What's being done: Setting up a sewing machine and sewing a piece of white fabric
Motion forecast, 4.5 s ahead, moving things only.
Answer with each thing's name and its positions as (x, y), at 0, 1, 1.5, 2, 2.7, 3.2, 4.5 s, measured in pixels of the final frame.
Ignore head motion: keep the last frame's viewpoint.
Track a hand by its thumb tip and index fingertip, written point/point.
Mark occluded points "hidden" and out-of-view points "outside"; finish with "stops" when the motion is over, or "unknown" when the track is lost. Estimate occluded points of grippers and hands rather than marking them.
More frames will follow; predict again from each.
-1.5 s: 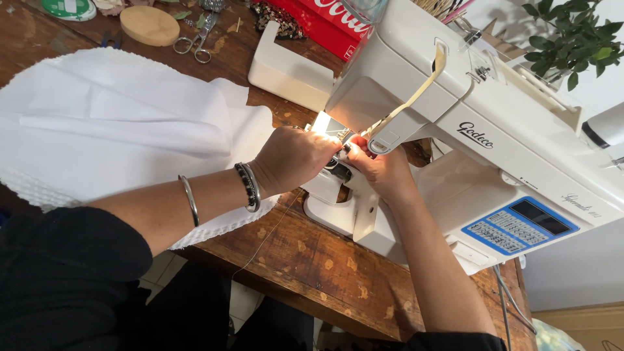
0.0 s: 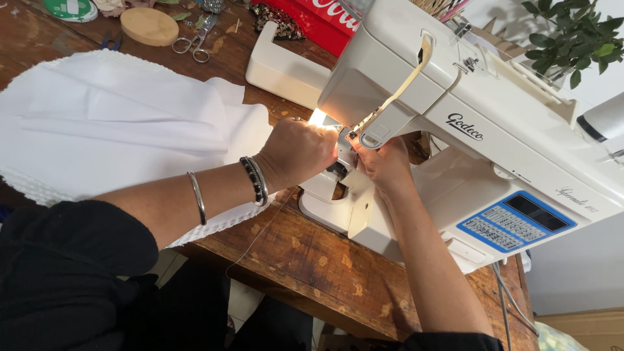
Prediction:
white sewing thread: (342, 134) (342, 133) (341, 134) (341, 133) (338, 135) (319, 130) (352, 152)
left hand: (329, 143)/(317, 155) (333, 144)/(320, 155) (331, 143)/(319, 153) (331, 139)/(319, 152) (325, 149)/(312, 161) (300, 139)/(287, 137) (312, 167)/(329, 147)
right hand: (350, 144)/(347, 146) (343, 133)/(346, 141) (346, 135)/(350, 141) (346, 137)/(346, 137) (339, 138)/(348, 139) (411, 136)/(405, 133) (402, 138)/(388, 140)

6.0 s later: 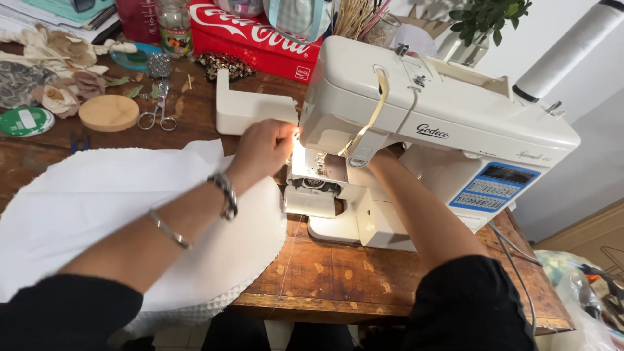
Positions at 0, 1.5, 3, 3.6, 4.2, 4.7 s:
white sewing thread: (308, 146) (303, 152) (317, 174) (337, 207) (319, 180) (325, 168)
left hand: (294, 142)/(295, 144) (312, 109)/(304, 124) (305, 179)/(286, 192) (338, 267)/(346, 269) (304, 187)/(302, 183) (315, 179)/(315, 173)
right hand: (326, 164)/(342, 152) (558, 97)/(542, 118) (572, 147)/(552, 138) unknown

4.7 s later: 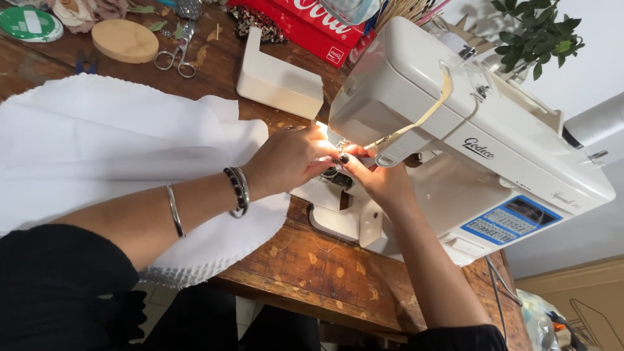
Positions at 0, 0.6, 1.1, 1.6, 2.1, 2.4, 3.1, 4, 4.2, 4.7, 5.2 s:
white sewing thread: (340, 156) (342, 157) (349, 166) (344, 168) (342, 157) (350, 163) (341, 178) (340, 148) (346, 149) (345, 160) (346, 163)
left hand: (329, 166)/(329, 159) (332, 168)/(329, 161) (331, 168)/(330, 157) (336, 177)/(334, 180) (335, 177)/(333, 167) (332, 173)/(329, 160) (351, 239)/(341, 236) (330, 160)/(322, 156) (331, 154)/(325, 155) (330, 152)/(335, 149) (331, 154)/(333, 149)
right hand: (336, 159)/(340, 152) (345, 159)/(347, 160) (360, 178)/(364, 178) (348, 220)/(354, 210) (344, 158)/(349, 159) (362, 178)/(364, 181) (369, 230)/(368, 223) (382, 179)/(384, 176) (368, 170)/(370, 163) (342, 156)/(351, 159) (354, 166)/(355, 164)

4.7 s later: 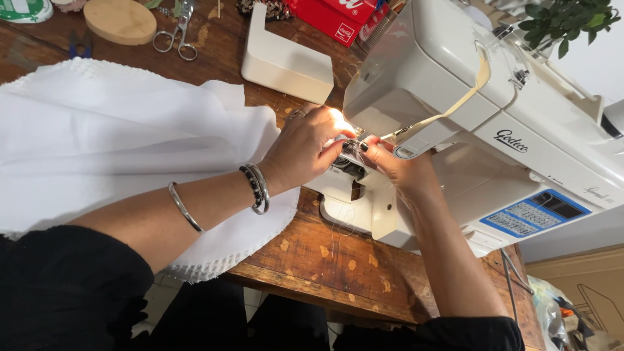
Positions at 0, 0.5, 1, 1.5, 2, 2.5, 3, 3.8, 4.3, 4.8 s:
white sewing thread: (358, 148) (358, 151) (359, 156) (357, 152) (354, 150) (362, 146) (364, 152) (358, 164) (365, 166) (361, 156)
left hand: (342, 140)/(347, 137) (342, 143)/(346, 137) (352, 157)/(353, 147) (351, 152)/(343, 156) (347, 160)/(347, 146) (351, 160)/(345, 143) (356, 161)/(350, 159) (349, 161)/(345, 159) (348, 153)/(347, 151) (350, 160)/(350, 160)
right hand: (354, 144)/(363, 146) (367, 155)/(368, 152) (365, 159)/(367, 153) (365, 153)/(373, 152) (360, 155)/(368, 151) (371, 152)/(379, 152) (372, 154)/(372, 151) (363, 189)/(365, 188) (397, 217)/(396, 217) (365, 164)/(370, 147)

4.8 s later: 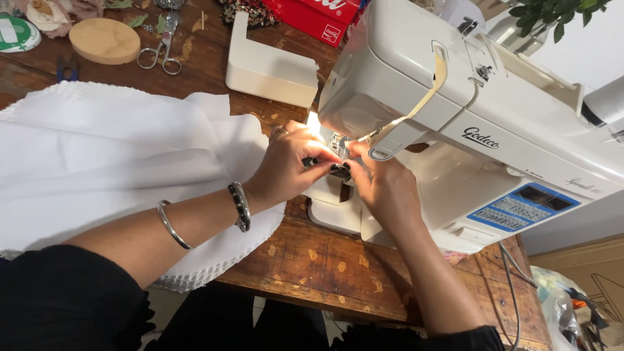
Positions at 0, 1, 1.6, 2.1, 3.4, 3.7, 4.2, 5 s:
white sewing thread: (344, 158) (339, 154) (342, 158) (343, 159) (339, 152) (338, 154) (339, 157) (326, 157)
left hand: (334, 162)/(333, 162) (327, 148)/(322, 148) (337, 171)/(338, 169) (339, 170)/(337, 170) (249, 218)/(239, 238) (251, 104)/(253, 94) (316, 150)/(311, 149) (316, 144)/(308, 145)
right hand: (349, 165)/(353, 149) (352, 169)/(352, 166) (345, 156)/(345, 150) (342, 156)/(341, 155) (346, 160)/(345, 163) (360, 170)/(344, 162) (354, 167)/(355, 148) (340, 161)/(342, 159)

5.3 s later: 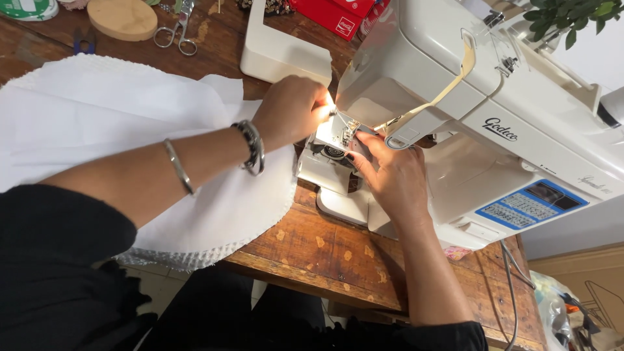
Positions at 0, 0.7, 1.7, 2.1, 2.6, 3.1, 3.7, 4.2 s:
white sewing thread: (340, 117) (343, 120) (350, 132) (345, 134) (347, 133) (355, 135) (343, 132) (342, 131)
left hand: (328, 111)/(321, 115) (327, 111)/(332, 111) (343, 124)/(343, 120) (338, 129)/(334, 131) (345, 124)/(335, 128) (344, 127)/(348, 127) (332, 125)/(331, 117) (327, 143)/(328, 124)
right hand: (355, 156)/(361, 139) (350, 137)/(363, 141) (353, 132)/(374, 124) (358, 138)/(368, 126) (362, 138)/(364, 139) (366, 135)/(379, 149) (376, 136)/(382, 140) (366, 130)/(382, 127)

